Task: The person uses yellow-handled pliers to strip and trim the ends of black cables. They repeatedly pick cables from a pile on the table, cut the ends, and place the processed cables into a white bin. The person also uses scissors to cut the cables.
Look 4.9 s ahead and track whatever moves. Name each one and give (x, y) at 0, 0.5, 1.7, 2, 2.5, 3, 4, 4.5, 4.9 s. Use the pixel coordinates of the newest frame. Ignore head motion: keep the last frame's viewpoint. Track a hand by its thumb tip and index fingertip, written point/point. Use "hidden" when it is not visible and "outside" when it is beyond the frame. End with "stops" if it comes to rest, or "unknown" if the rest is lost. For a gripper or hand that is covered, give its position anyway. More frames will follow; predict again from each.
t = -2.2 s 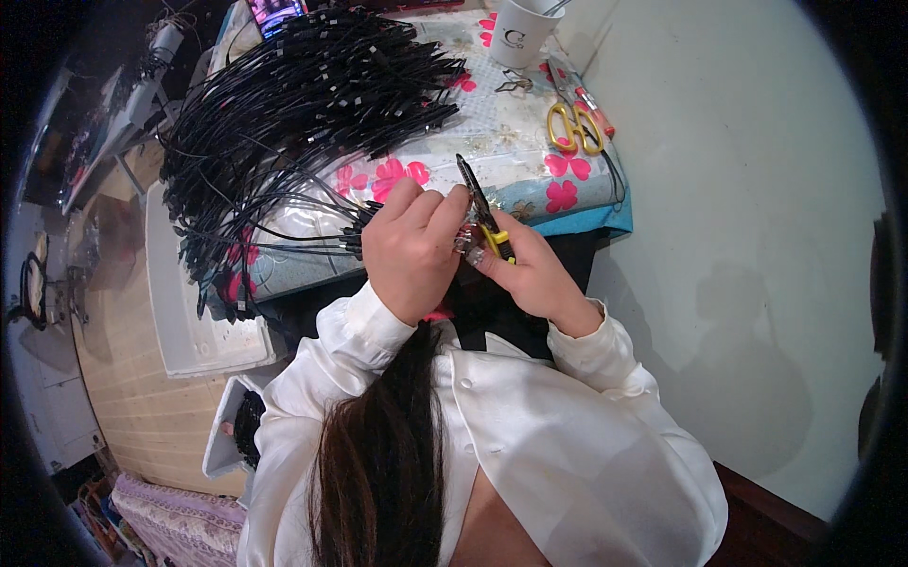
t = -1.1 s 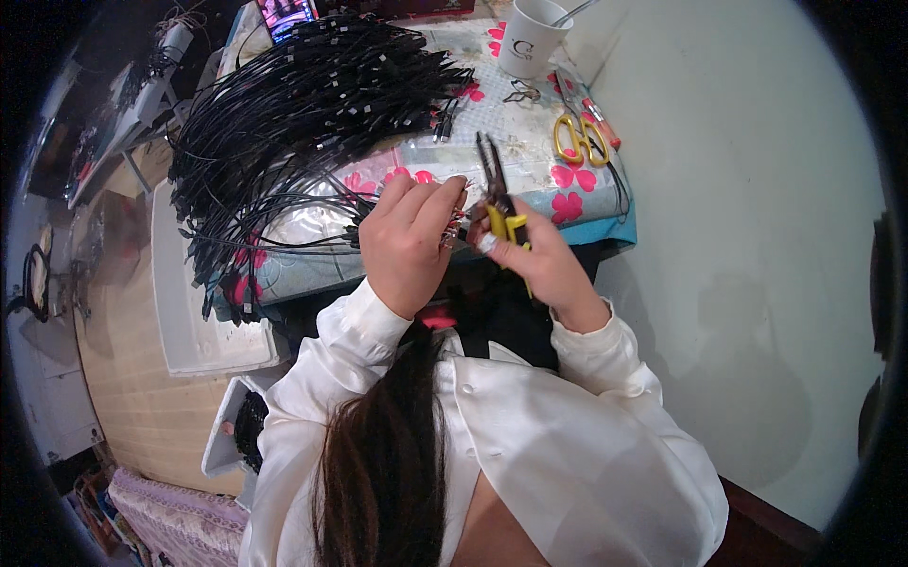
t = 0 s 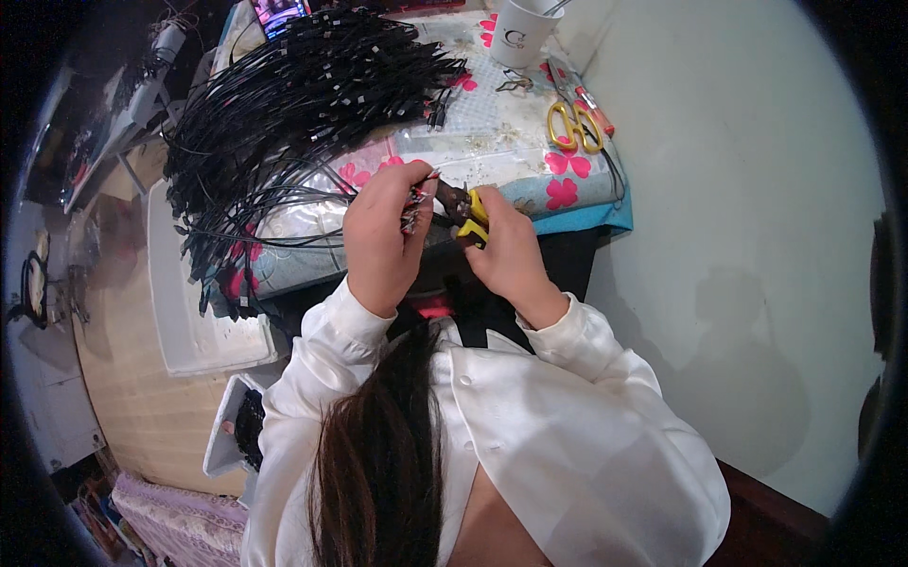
yellow-handled pliers: (463, 210) (525, 163) (491, 223) (484, 94) (489, 172) (484, 219) (435, 87) (523, 106) (481, 125)
thick bundle of black cables: (329, 220) (347, 220) (348, 227) (344, 222) (343, 215) (342, 220) (344, 225) (344, 220) (345, 210)
left hand: (435, 197)/(428, 177) (448, 223)/(462, 190) (462, 230)/(464, 201) (460, 208)/(444, 198) (431, 203)/(454, 153) (434, 221)/(453, 177) (437, 224)/(451, 195) (430, 222)/(445, 185) (454, 195)/(457, 146)
right hand: (464, 238)/(476, 198) (498, 181)/(490, 164) (476, 260)/(478, 238) (478, 121)/(494, 100) (481, 186)/(479, 154) (472, 253)/(466, 218) (443, 114)/(455, 87) (505, 131)/(507, 106) (473, 152)/(473, 121)

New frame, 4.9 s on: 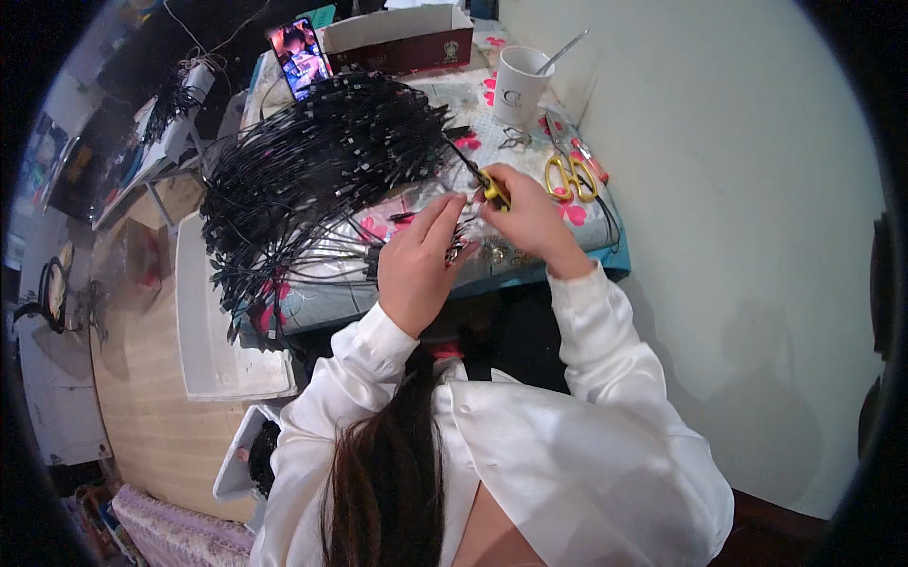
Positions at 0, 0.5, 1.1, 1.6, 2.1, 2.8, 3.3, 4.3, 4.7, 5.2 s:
yellow-handled pliers: (485, 181) (491, 253) (518, 215) (493, 265) (499, 268) (473, 115) (495, 121) (479, 255) (484, 260) (496, 153)
left hand: (460, 246)/(461, 202) (449, 258)/(461, 225) (446, 271)/(461, 238) (453, 274)/(464, 233) (459, 272)/(471, 243) (438, 263)/(441, 241) (439, 260)/(445, 236) (447, 250)/(449, 229) (444, 272)/(451, 235) (451, 270)/(456, 247)
right hand: (479, 206)/(478, 177) (477, 280)/(481, 252) (482, 240)/(488, 206) (480, 297)/(478, 264) (487, 298)/(491, 264) (471, 139)/(486, 116) (484, 141)/(492, 113) (466, 289)/(462, 262) (469, 286)/(471, 259) (480, 176)/(493, 160)

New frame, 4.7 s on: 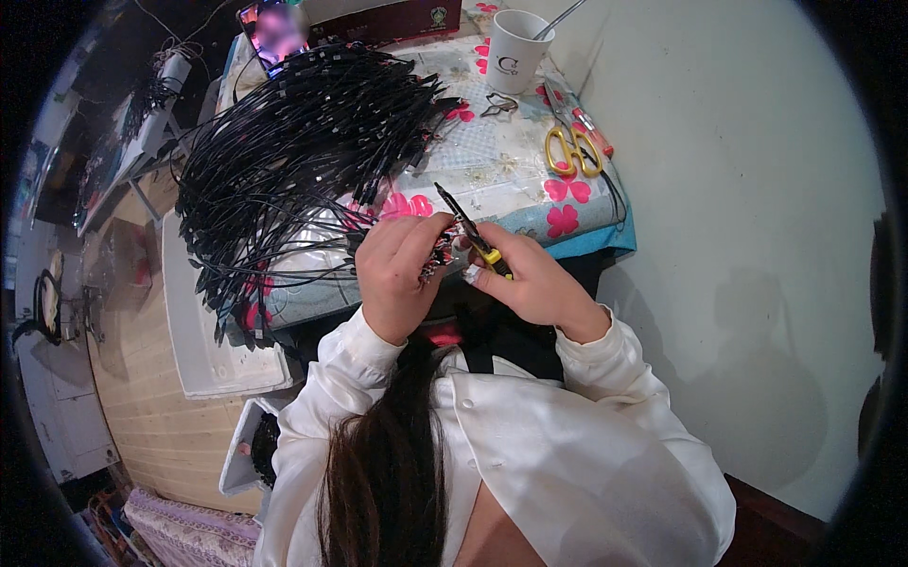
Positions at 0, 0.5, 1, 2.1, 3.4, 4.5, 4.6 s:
yellow-handled pliers: (481, 244) (491, 125) (457, 64) (485, 124) (481, 251) (488, 263) (485, 266)
right hand: (466, 273)/(467, 242) (475, 151)/(488, 133) (447, 85)/(461, 74) (479, 150)/(477, 117) (464, 283)/(462, 256) (472, 283)/(468, 252) (469, 289)/(465, 258)

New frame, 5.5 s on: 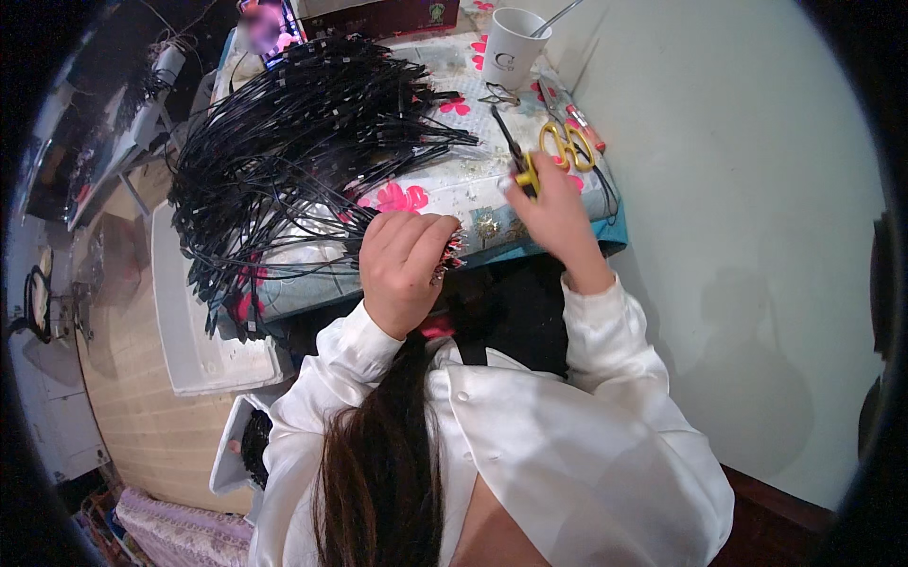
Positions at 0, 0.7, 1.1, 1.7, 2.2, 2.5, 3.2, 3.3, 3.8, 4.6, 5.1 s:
yellow-handled pliers: (521, 164) (500, 121) (478, 112) (484, 225) (482, 242) (469, 248) (500, 219) (498, 214) (513, 198) (467, 226) (470, 224)
thick bundle of black cables: (349, 241) (349, 233) (348, 235) (345, 243) (345, 235) (347, 231) (337, 232) stops
left hand: (432, 252)/(452, 221) (431, 238)/(449, 208) (431, 247)/(448, 219) (433, 228)/(440, 216) (428, 247)/(438, 211) (429, 247)/(437, 209) (427, 251)/(446, 205) (427, 249)/(445, 202) (430, 240)/(442, 199) (433, 210)/(427, 199) (440, 212)/(432, 202)
right hand: (498, 190)/(515, 173) (483, 145)/(491, 124) (472, 134)/(491, 113) (476, 204)/(475, 179) (466, 267)/(460, 234) (452, 279)/(452, 237) (472, 225)/(470, 180) (468, 221)/(470, 177) (461, 215)/(475, 179) (451, 255)/(450, 222) (455, 251)/(459, 219)

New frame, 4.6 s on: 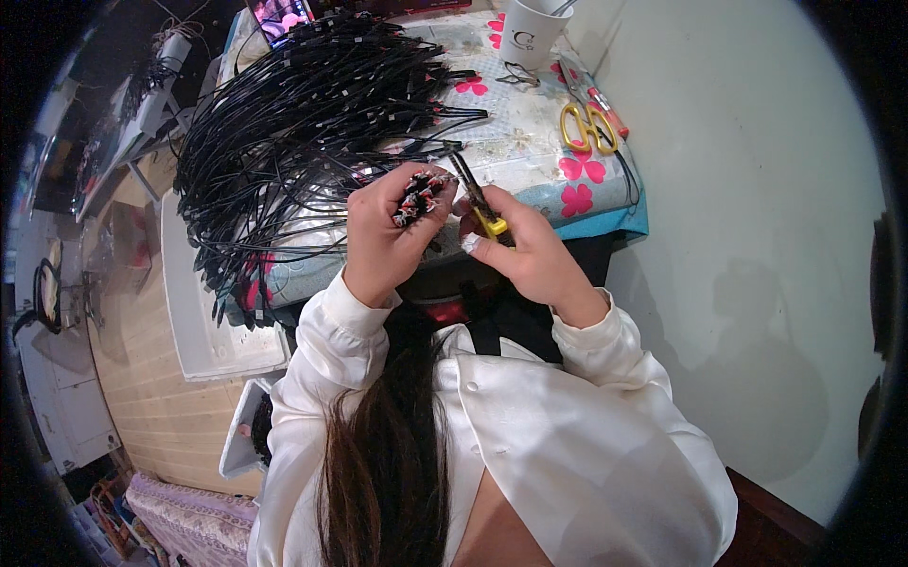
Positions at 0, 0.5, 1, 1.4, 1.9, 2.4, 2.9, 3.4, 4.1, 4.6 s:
yellow-handled pliers: (484, 211) (487, 209) (520, 156) (343, 129) (336, 168) (372, 120) (388, 104) (378, 133) (545, 228) (466, 217)
thick bundle of black cables: (338, 213) (344, 211) (322, 237) (134, 277) (127, 464) (140, 516) (279, 437) (277, 435) hidden hidden
thin bunch of black cables: hidden hidden hidden hidden hidden hidden hidden (308, 204) (325, 198) (311, 226)
left hand: (448, 195)/(442, 183) (455, 196)/(447, 186) (399, 218)/(376, 174) (30, 268)/(43, 227) unknown
right hand: (467, 241)/(466, 207) (471, 238)/(475, 203) (488, 180)/(488, 161) (329, 163)/(337, 131) (349, 170)/(341, 145) (376, 133)/(360, 100) (390, 121)/(375, 87) (369, 165)/(359, 119) (529, 250)/(516, 226) (448, 248)/(445, 225)

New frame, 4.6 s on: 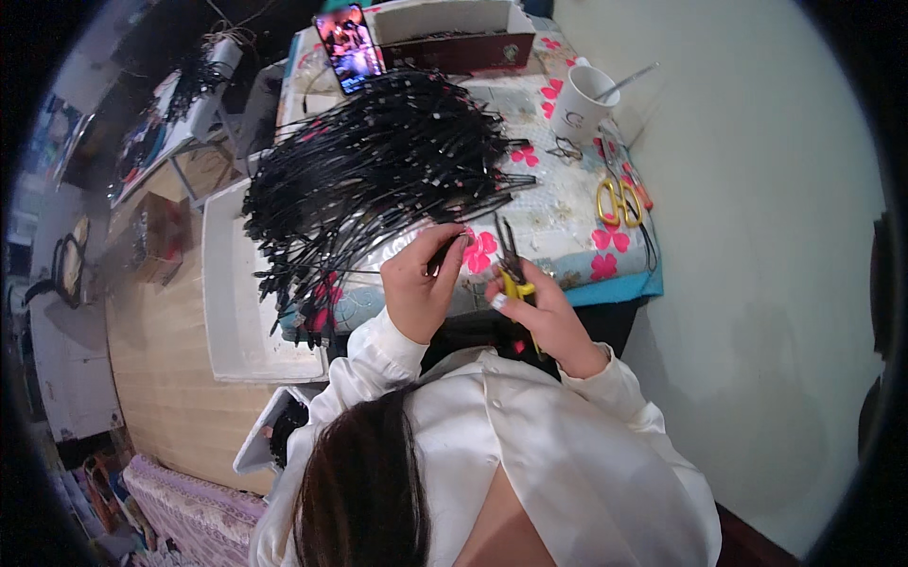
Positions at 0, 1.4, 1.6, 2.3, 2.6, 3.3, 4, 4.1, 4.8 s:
yellow-handled pliers: (514, 278) (514, 279) (516, 277) (561, 273) (539, 273) (528, 276) (527, 283) (526, 283) (551, 248)
thin bunch of black cables: (376, 266) (398, 282) (398, 284) (415, 228) (403, 246) (397, 263) (395, 266) (394, 267) (405, 272)
left hand: (461, 245)/(457, 229) (493, 269)/(495, 254) (494, 270)/(496, 255) (493, 209)/(496, 205) (501, 249)/(507, 233) (495, 274)/(508, 256) (499, 277)/(504, 252) (497, 281)/(505, 252) (495, 261)/(497, 249)
right hand: (497, 302)/(495, 281) (498, 307)/(504, 288) (503, 304)/(513, 288) (542, 290)/(540, 276) (522, 294)/(518, 277) (518, 311)/(513, 277) (507, 309)/(509, 287) (506, 308)/(510, 286) (535, 262)/(540, 251)

